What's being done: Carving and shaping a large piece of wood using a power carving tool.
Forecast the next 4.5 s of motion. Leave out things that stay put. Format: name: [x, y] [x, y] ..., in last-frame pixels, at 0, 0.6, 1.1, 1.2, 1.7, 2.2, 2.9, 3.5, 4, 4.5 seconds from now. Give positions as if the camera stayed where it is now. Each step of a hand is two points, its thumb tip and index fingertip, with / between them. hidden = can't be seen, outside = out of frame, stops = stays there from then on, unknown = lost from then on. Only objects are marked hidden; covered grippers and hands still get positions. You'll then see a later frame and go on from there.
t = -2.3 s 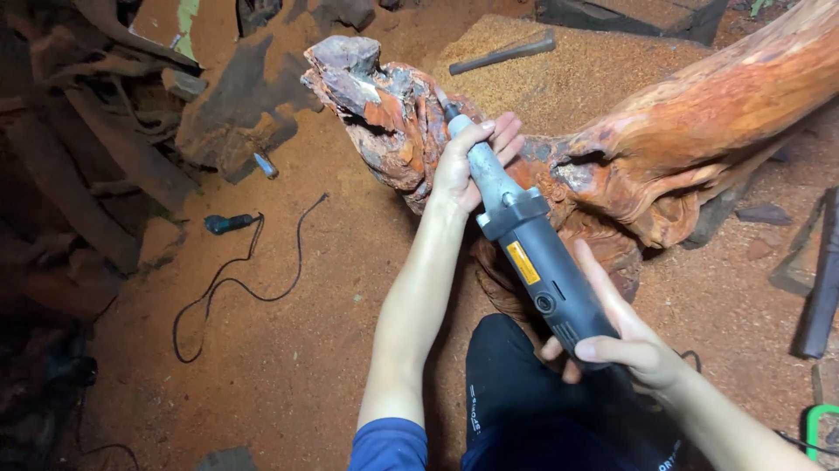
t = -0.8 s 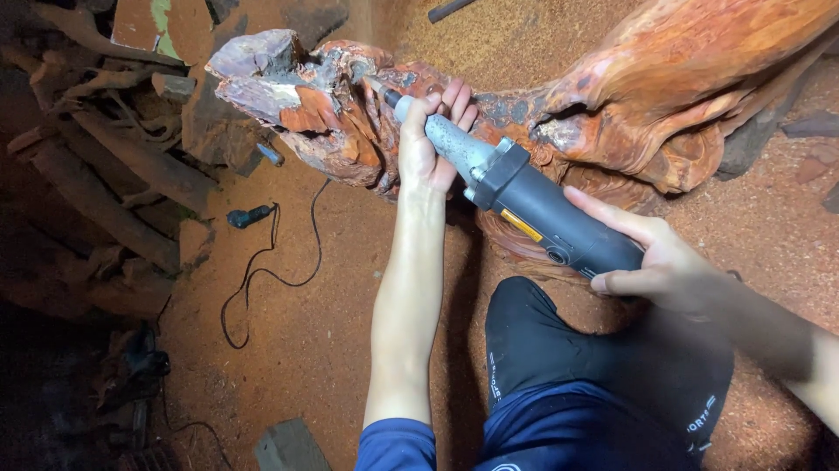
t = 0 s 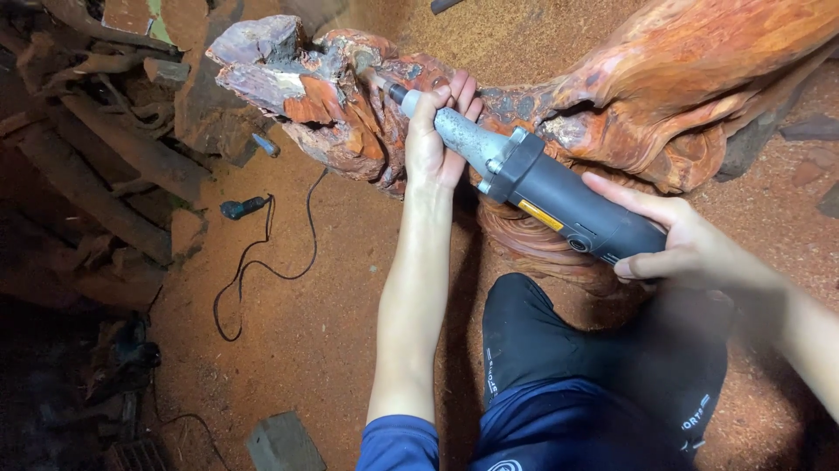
grey electric die grinder: [532, 186] [538, 183] [541, 156] [546, 152] [550, 142] [551, 145] [552, 144] [546, 167] [559, 291] [529, 276]
left hand: [444, 90]/[456, 77] [442, 93]/[455, 79] [446, 68]/[443, 75] [447, 68]/[439, 75] [447, 68]/[437, 76] [446, 71]/[440, 74] [446, 73]/[438, 82] [456, 73]/[442, 93] [494, 225]/[503, 176] [459, 203]/[461, 178]
right hand: [616, 272]/[586, 180] [627, 266]/[588, 174] [620, 234]/[598, 147] [626, 226]/[599, 138] [642, 210]/[609, 120] [640, 210]/[608, 121] [643, 206]/[611, 124] [622, 243]/[612, 152] [628, 362]/[643, 302] [585, 336]/[589, 281]

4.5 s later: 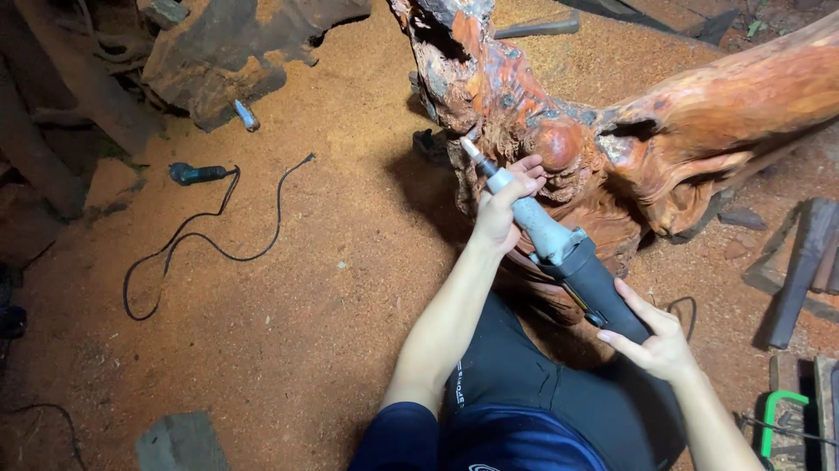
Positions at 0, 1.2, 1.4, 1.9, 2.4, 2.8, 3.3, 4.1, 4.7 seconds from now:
grey electric die grinder: [574, 268] [549, 307] [561, 305] [567, 256] [564, 263] stops
left hand: [536, 182]/[536, 162] [551, 228]/[552, 235] [549, 202]/[566, 208] [530, 154]/[532, 165] [534, 162]/[533, 169] [539, 163]/[539, 171] [537, 168]/[547, 170] [531, 171]/[528, 179] [528, 172]/[525, 179]
right hand: [605, 337]/[619, 284] [556, 383]/[580, 326] [579, 409]/[599, 333] [605, 349]/[609, 282] [596, 358]/[608, 290] [597, 362]/[609, 293] [597, 365]/[609, 296] stops

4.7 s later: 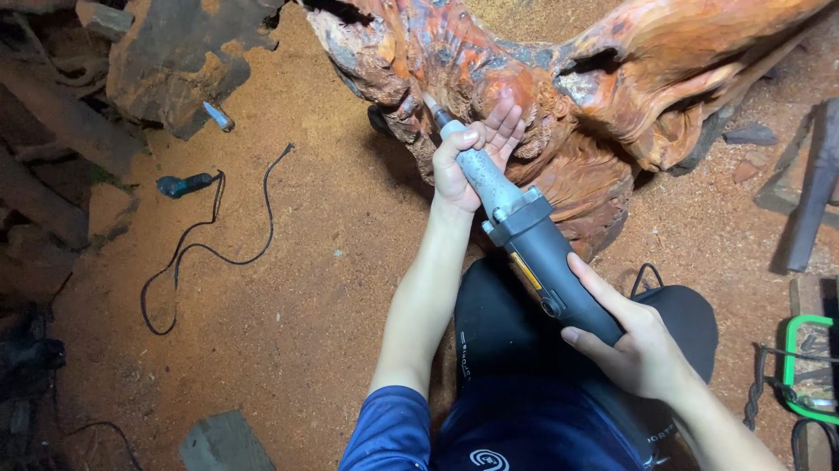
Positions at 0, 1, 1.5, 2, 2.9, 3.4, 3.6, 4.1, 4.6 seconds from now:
grey electric die grinder: [528, 235] [511, 236] [515, 240] [514, 240] [513, 270] [482, 258] [478, 258] [475, 253] [521, 293]
left hand: [478, 134]/[476, 142] [478, 139]/[478, 155] [477, 147]/[479, 161] [476, 145]/[472, 158] [486, 183]/[507, 163] [470, 168]/[467, 154] [469, 167]/[465, 154] [462, 157]/[462, 154] [495, 212]/[496, 206]
right hand: [569, 335]/[574, 257] [545, 316]/[557, 252] [548, 318]/[559, 254] [553, 319]/[561, 254] [537, 359]/[550, 298] [501, 349]/[516, 287] [496, 346]/[511, 287] [494, 338]/[510, 280] [555, 373]/[564, 305]

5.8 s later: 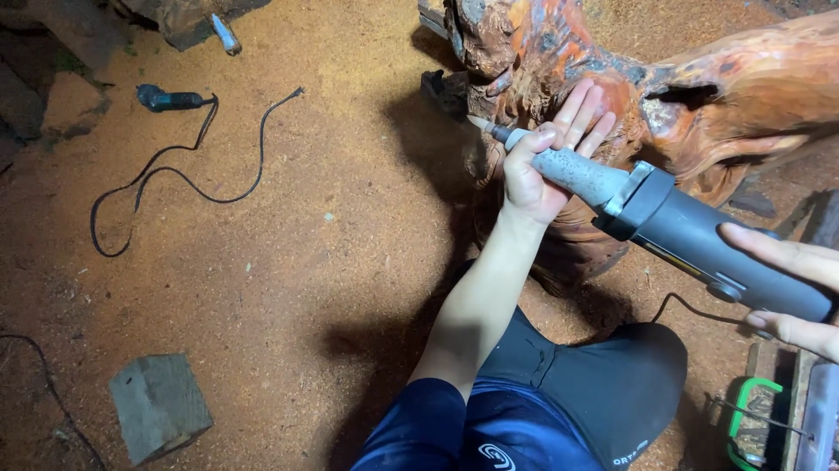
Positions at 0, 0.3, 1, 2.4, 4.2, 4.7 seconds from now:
grey electric die grinder: [655, 216] [647, 220] [609, 265] [584, 262] [656, 212] [635, 227]
left hand: [553, 133]/[558, 149] [550, 136]/[547, 150] [553, 159]/[575, 126] [528, 153]/[528, 165] [567, 125]/[565, 139] [564, 134]/[562, 144]
right hand: [755, 323]/[727, 221] [737, 328]/[715, 232] [659, 389]/[668, 309] [630, 377]/[632, 291] [741, 307]/[728, 216] [692, 324]/[693, 246]

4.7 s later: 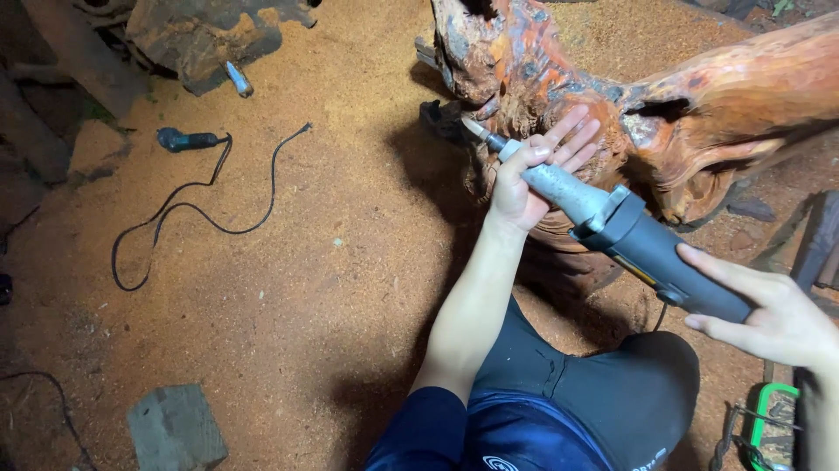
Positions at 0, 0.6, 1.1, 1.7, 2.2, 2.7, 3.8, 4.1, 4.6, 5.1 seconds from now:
grey electric die grinder: [625, 233] [535, 285] [458, 323] [608, 326] [607, 298] [592, 284] [609, 297] [607, 292] [661, 294] [617, 245]
left hand: [550, 150]/[549, 159] [550, 200]/[553, 172] [410, 254]/[420, 236] [603, 215]/[591, 215] [622, 176]/[621, 155] [608, 167]/[618, 150] [624, 175]/[631, 155] [614, 175]/[624, 153] [698, 189]/[693, 163] [601, 125]/[606, 122]
right hand: [692, 325]/[685, 248] [534, 363]/[559, 295] [566, 398]/[549, 361] [642, 430]/[638, 341] [627, 397]/[647, 311] [622, 385]/[632, 300] [642, 411]/[658, 322] [638, 398]/[650, 310] unknown

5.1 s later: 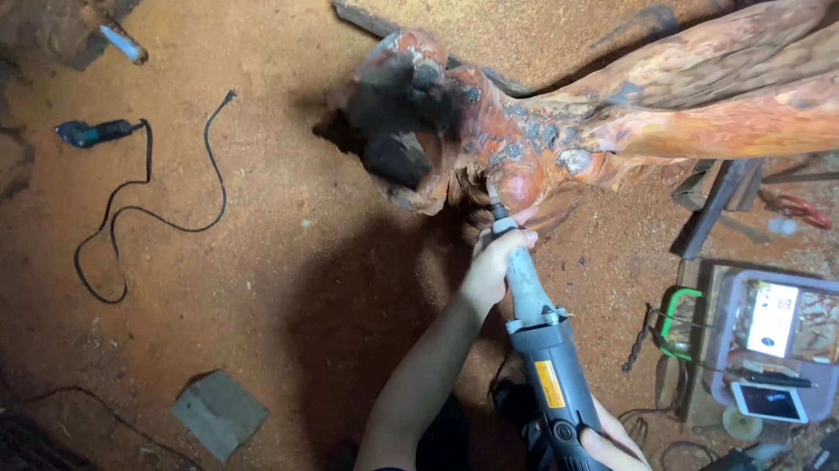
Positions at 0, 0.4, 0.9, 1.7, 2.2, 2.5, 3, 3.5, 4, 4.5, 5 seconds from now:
grey electric die grinder: [544, 347] [541, 354] [507, 343] [489, 333] [480, 326] [478, 330] [477, 328] [492, 358] [492, 334] [481, 334] [494, 331]
left hand: [530, 235]/[536, 208] [558, 237]/[548, 242] [522, 229]/[529, 213] [507, 227]/[521, 220] [499, 223]/[523, 215] [501, 224]/[527, 211] [497, 223]/[525, 212] [504, 249]/[526, 226] [511, 232]/[509, 233] [507, 225]/[521, 216] [523, 226]/[519, 228]
right hand: [585, 426]/[559, 375] [570, 448]/[541, 401] [517, 435]/[510, 386] [482, 416]/[492, 377] [469, 414]/[477, 382] [466, 421]/[489, 385] [466, 416]/[479, 386] [482, 439]/[497, 415] [477, 416]/[492, 387] [467, 412]/[470, 394] [488, 410]/[483, 382]

